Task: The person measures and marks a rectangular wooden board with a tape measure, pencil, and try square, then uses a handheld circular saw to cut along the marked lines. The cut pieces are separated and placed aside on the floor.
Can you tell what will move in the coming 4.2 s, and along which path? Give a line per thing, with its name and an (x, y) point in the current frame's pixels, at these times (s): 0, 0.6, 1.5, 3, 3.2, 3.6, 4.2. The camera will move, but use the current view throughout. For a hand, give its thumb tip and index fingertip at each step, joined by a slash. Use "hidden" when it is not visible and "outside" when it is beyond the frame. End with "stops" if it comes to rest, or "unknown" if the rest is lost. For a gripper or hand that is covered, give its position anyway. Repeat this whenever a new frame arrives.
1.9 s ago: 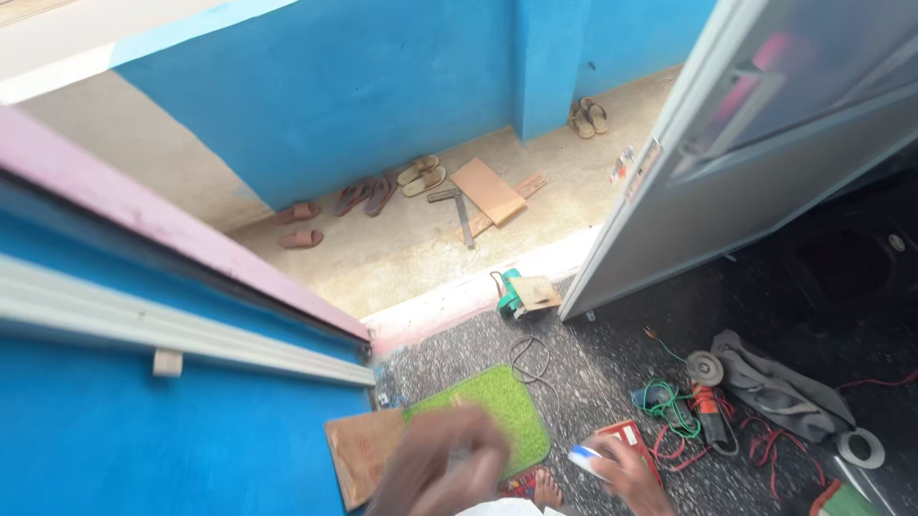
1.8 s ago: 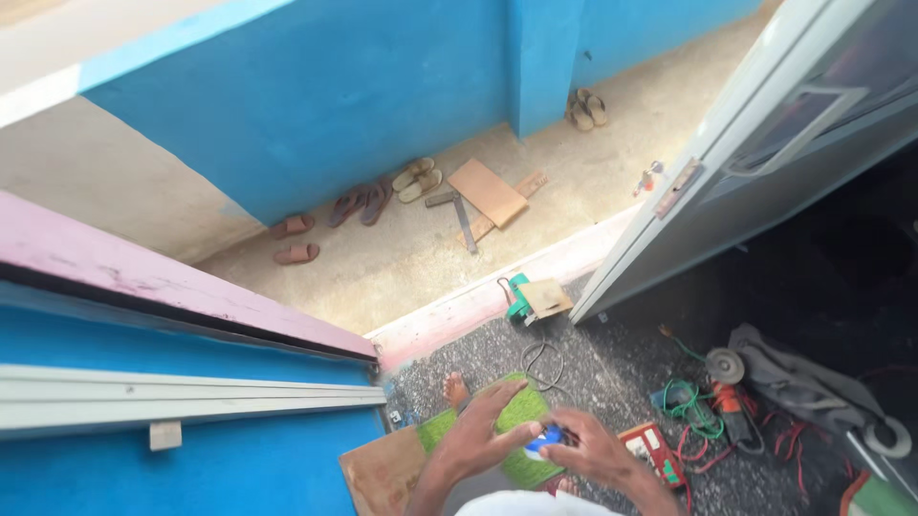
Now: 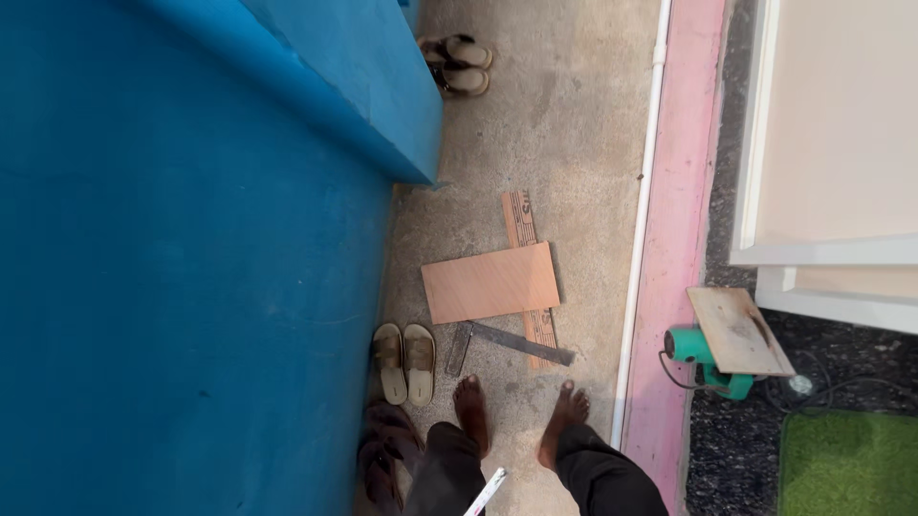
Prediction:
blue tape measure: (485, 494) (411, 328) (442, 288) (515, 252) stops
rectangular plywood board: (491, 282) (491, 282) (530, 291) (527, 287) stops
red and black pencil: hidden (570, 305) (620, 301) (611, 310) stops
left hand: (424, 456)/(431, 467) (421, 308)/(425, 313) (454, 283)/(455, 284) (531, 251)/(530, 249) stops
right hand: (635, 500)/(637, 500) (562, 311)/(564, 285) (607, 303)/(609, 298) (597, 306)/(611, 303) (597, 306)/(607, 307) stops

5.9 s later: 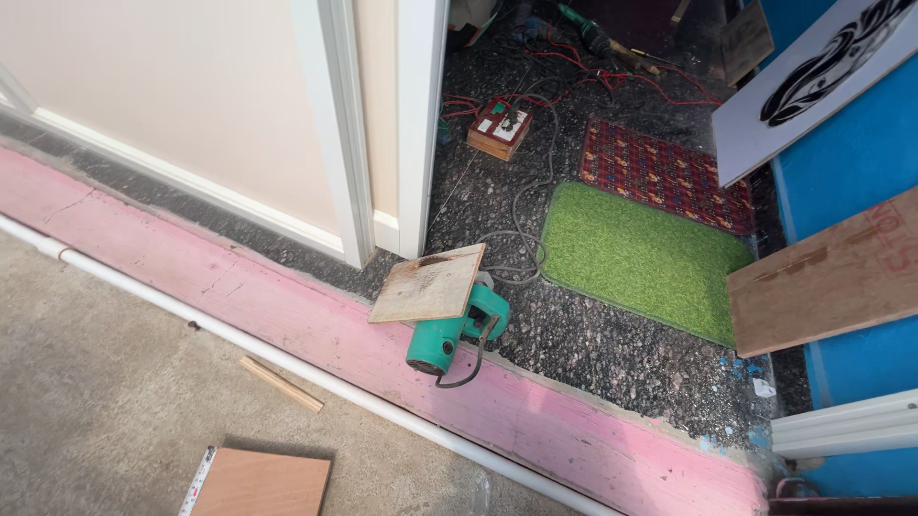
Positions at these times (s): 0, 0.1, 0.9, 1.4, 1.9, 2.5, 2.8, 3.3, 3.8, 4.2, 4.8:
blue tape measure: (197, 483) outside outside outside outside outside outside outside outside outside outside
rectangular plywood board: (261, 487) (261, 487) (261, 487) (261, 487) (261, 487) (261, 487) (261, 487) (261, 487) outside outside outside
red and black pencil: hidden hidden (210, 511) (194, 508) (195, 507) (193, 508) (194, 507) (193, 507) (311, 423) (352, 450) (371, 437)
left hand: (211, 478)/(205, 483) outside outside outside outside outside outside outside outside outside outside

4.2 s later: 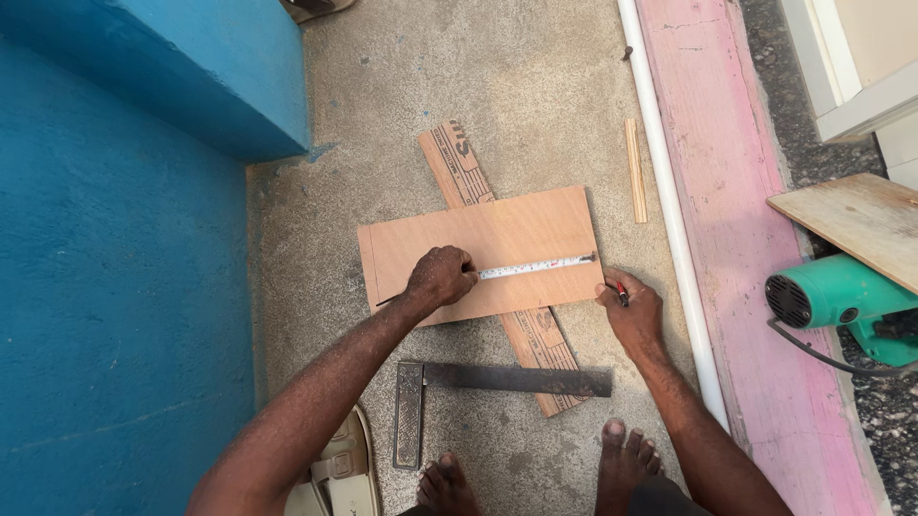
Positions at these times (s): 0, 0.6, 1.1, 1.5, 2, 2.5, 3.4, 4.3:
blue tape measure: (459, 275) (479, 309) (473, 310) (473, 310) (473, 309) (472, 308) (372, 397) (372, 397)
red and black pencil: (618, 292) (646, 305) (630, 298) (626, 301) (626, 300) (625, 301) (556, 353) (626, 362)
metal try square: (480, 377) (480, 377) (480, 377) (480, 377) (480, 377) (480, 377) (460, 368) (568, 318)
left hand: (478, 279)/(472, 279) (496, 309)/(487, 309) (489, 309)/(482, 308) (488, 309)/(480, 308) (491, 307)/(482, 306) (493, 306)/(483, 306) (453, 359)/(449, 335) (524, 254)/(480, 222)
right hand: (596, 285)/(603, 266) (631, 291)/(620, 289) (602, 299)/(596, 290) (599, 300)/(594, 289) (600, 299)/(594, 288) (600, 297)/(595, 288) (565, 374)/(543, 376) (602, 366)/(608, 347)

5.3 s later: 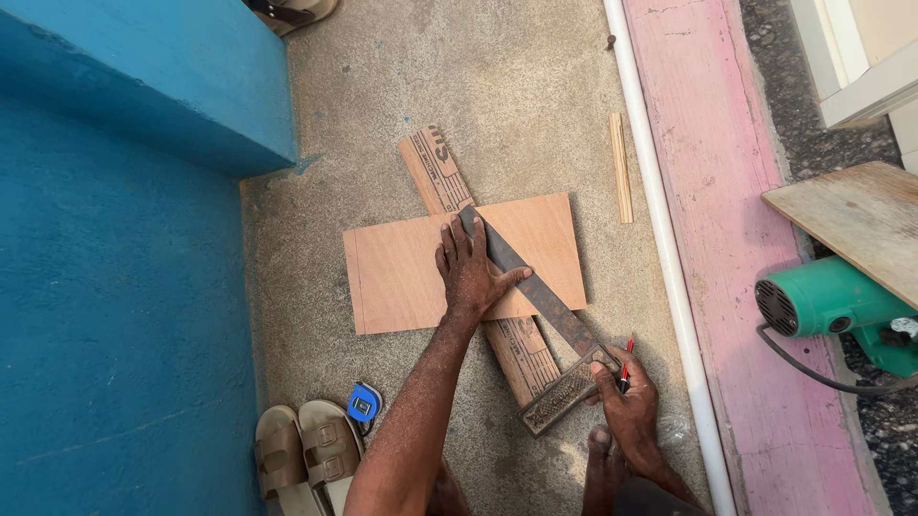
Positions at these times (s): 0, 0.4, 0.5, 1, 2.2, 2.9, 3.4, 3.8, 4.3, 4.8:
red and black pencil: (627, 364) (628, 364) (631, 363) (645, 349) (635, 332) (619, 312) (590, 307) (565, 313) (564, 305) (608, 316)
right hand: (595, 368)/(604, 350) (599, 363)/(607, 348) (603, 360)/(610, 345) (615, 346)/(626, 329) (609, 334)/(611, 327) (593, 323)/(607, 300) (575, 324)/(583, 297) (552, 345)/(557, 308) (551, 328)/(561, 299) (597, 309)/(608, 291)

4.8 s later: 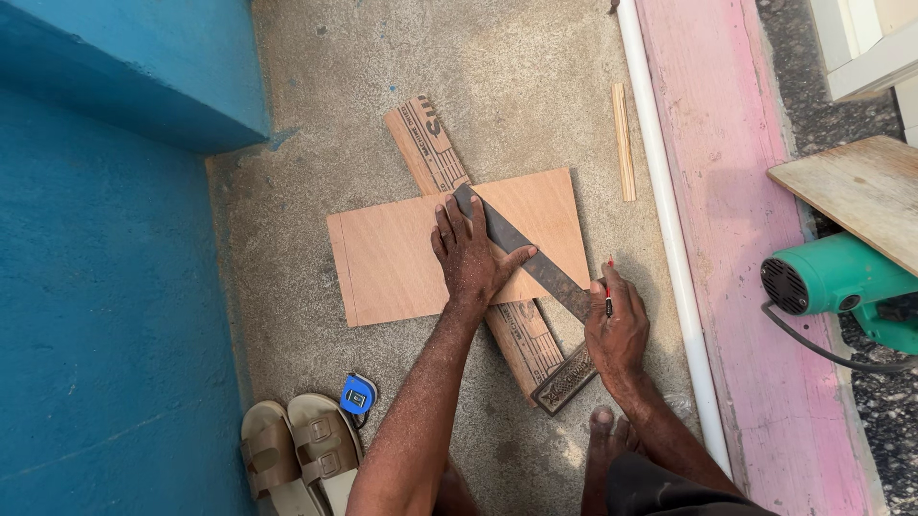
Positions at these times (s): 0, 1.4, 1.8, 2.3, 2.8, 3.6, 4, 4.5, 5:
right hand: (596, 288)/(606, 268) (590, 300)/(598, 288) stops

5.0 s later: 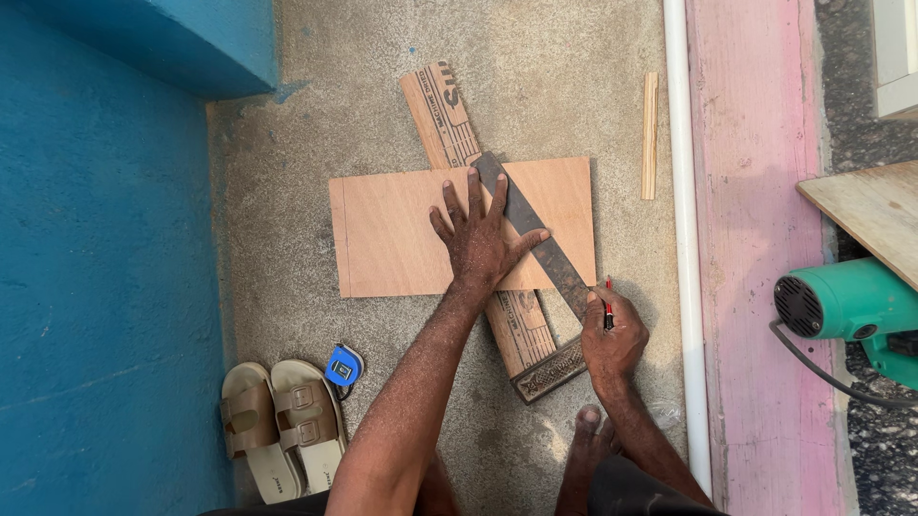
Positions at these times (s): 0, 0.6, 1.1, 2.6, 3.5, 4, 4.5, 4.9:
red and black pencil: (608, 305) (606, 304) (606, 307) (606, 301) (607, 301) (609, 299) (616, 299) (657, 275)
right hand: (593, 298)/(599, 290) (594, 297)/(598, 289) (591, 300)/(595, 291) (592, 299)/(594, 290) (591, 298)/(592, 288) (593, 295)/(592, 287) (604, 295)/(605, 285) (649, 272)/(652, 262)

